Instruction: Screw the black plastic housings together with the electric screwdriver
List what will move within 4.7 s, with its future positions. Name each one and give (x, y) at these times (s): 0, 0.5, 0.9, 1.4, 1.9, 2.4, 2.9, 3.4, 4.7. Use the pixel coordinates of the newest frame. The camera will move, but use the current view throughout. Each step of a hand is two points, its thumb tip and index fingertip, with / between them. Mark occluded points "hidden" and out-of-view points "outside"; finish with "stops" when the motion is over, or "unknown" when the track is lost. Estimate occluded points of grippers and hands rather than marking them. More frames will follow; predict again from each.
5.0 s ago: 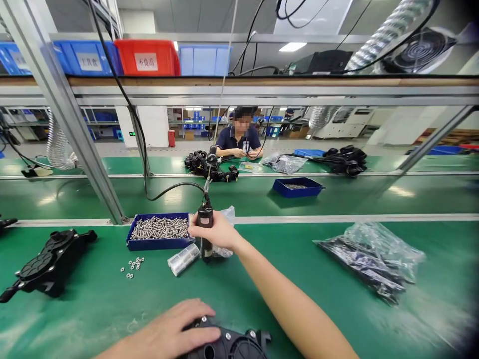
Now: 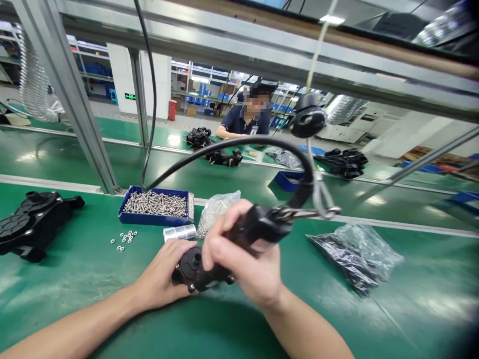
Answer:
black electric screwdriver: (243, 237) (260, 206) (258, 202) (253, 202) (251, 206) (240, 205) (245, 213) (230, 212) (221, 229)
black plastic housing: hidden (207, 265) (208, 265) (209, 268) (211, 270) (211, 273) (208, 270) (212, 280) (205, 277)
right hand: (214, 239)/(232, 230) (245, 193)/(254, 189) (244, 194)/(254, 190) (239, 201)/(250, 196) (232, 203)/(245, 198) (216, 211)/(229, 203) (215, 216)/(230, 210) (203, 214)/(218, 207) (195, 231)/(213, 220)

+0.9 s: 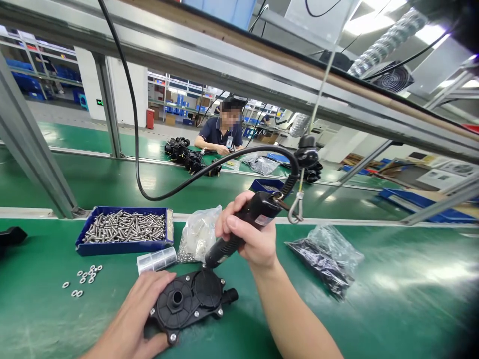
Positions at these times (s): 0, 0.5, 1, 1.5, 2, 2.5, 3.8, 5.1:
black electric screwdriver: (241, 229) (235, 228) (234, 240) (221, 239) (227, 247) (210, 254) (199, 287) (265, 248)
black plastic housing: (191, 300) (193, 303) (194, 307) (195, 311) (191, 307) (196, 320) (187, 320) (178, 302)
left hand: (162, 323)/(173, 279) (158, 325)/(174, 281) (169, 333)/(173, 281) (162, 330)/(171, 277) (168, 332)/(172, 276) (183, 353)/(178, 286) (182, 338)/(182, 289) (150, 326)/(162, 280)
right hand: (225, 220)/(235, 213) (220, 229)/(232, 220) (212, 237)/(227, 229) (194, 247)/(209, 236) (193, 255)/(210, 244) (176, 258)/(195, 246) (164, 293)/(189, 271) (245, 245)/(254, 231)

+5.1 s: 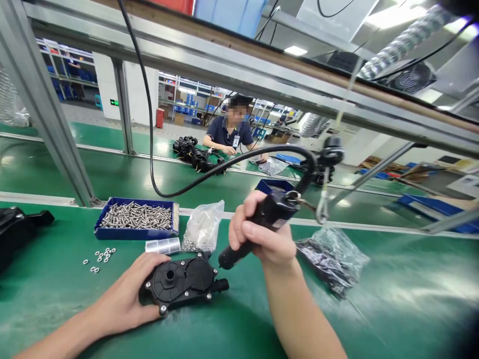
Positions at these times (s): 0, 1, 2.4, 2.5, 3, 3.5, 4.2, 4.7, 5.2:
black electric screwdriver: (258, 229) (248, 234) (251, 243) (251, 247) (257, 254) (238, 258) (286, 223) (230, 214) (225, 216)
black plastic housing: (182, 282) (182, 283) (181, 284) (182, 285) (182, 284) (178, 286) (183, 293) (179, 283) (179, 296)
left hand: (156, 300)/(168, 262) (161, 301)/(167, 261) (164, 298)/(170, 262) (164, 297)/(170, 262) (166, 302)/(173, 263) (169, 305)/(175, 265) (169, 322)/(164, 283) (174, 291)/(164, 257) (159, 298)/(161, 276)
right hand: (241, 225)/(250, 217) (227, 239)/(240, 231) (236, 273)/(244, 251) (232, 272)/(241, 252) (222, 275)/(240, 256) (197, 287)/(215, 265) (269, 208)/(277, 206) (215, 208)/(218, 201) (213, 209)/(216, 204)

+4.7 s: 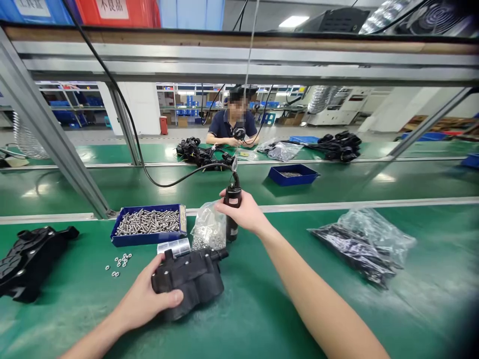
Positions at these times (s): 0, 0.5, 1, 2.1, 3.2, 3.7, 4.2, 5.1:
black plastic housing: (189, 282) (189, 294) (209, 309) (207, 309) hidden hidden hidden (180, 270)
roll of silver labels: (174, 247) (174, 247) (174, 247) (169, 261) hidden hidden hidden hidden
left hand: (182, 290)/(174, 259) (166, 297)/(173, 277) (185, 355)/(191, 292) (163, 264)/(165, 263) unknown
right hand: (214, 205)/(219, 198) (212, 207)/(217, 201) (214, 200)/(224, 186) (183, 260)/(182, 258) unknown

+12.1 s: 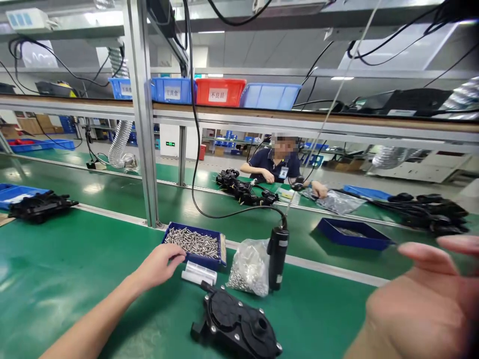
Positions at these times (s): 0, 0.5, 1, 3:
left hand: (183, 256)/(186, 261) (167, 270)/(167, 277) (173, 268)/(172, 271) (196, 306)/(195, 299)

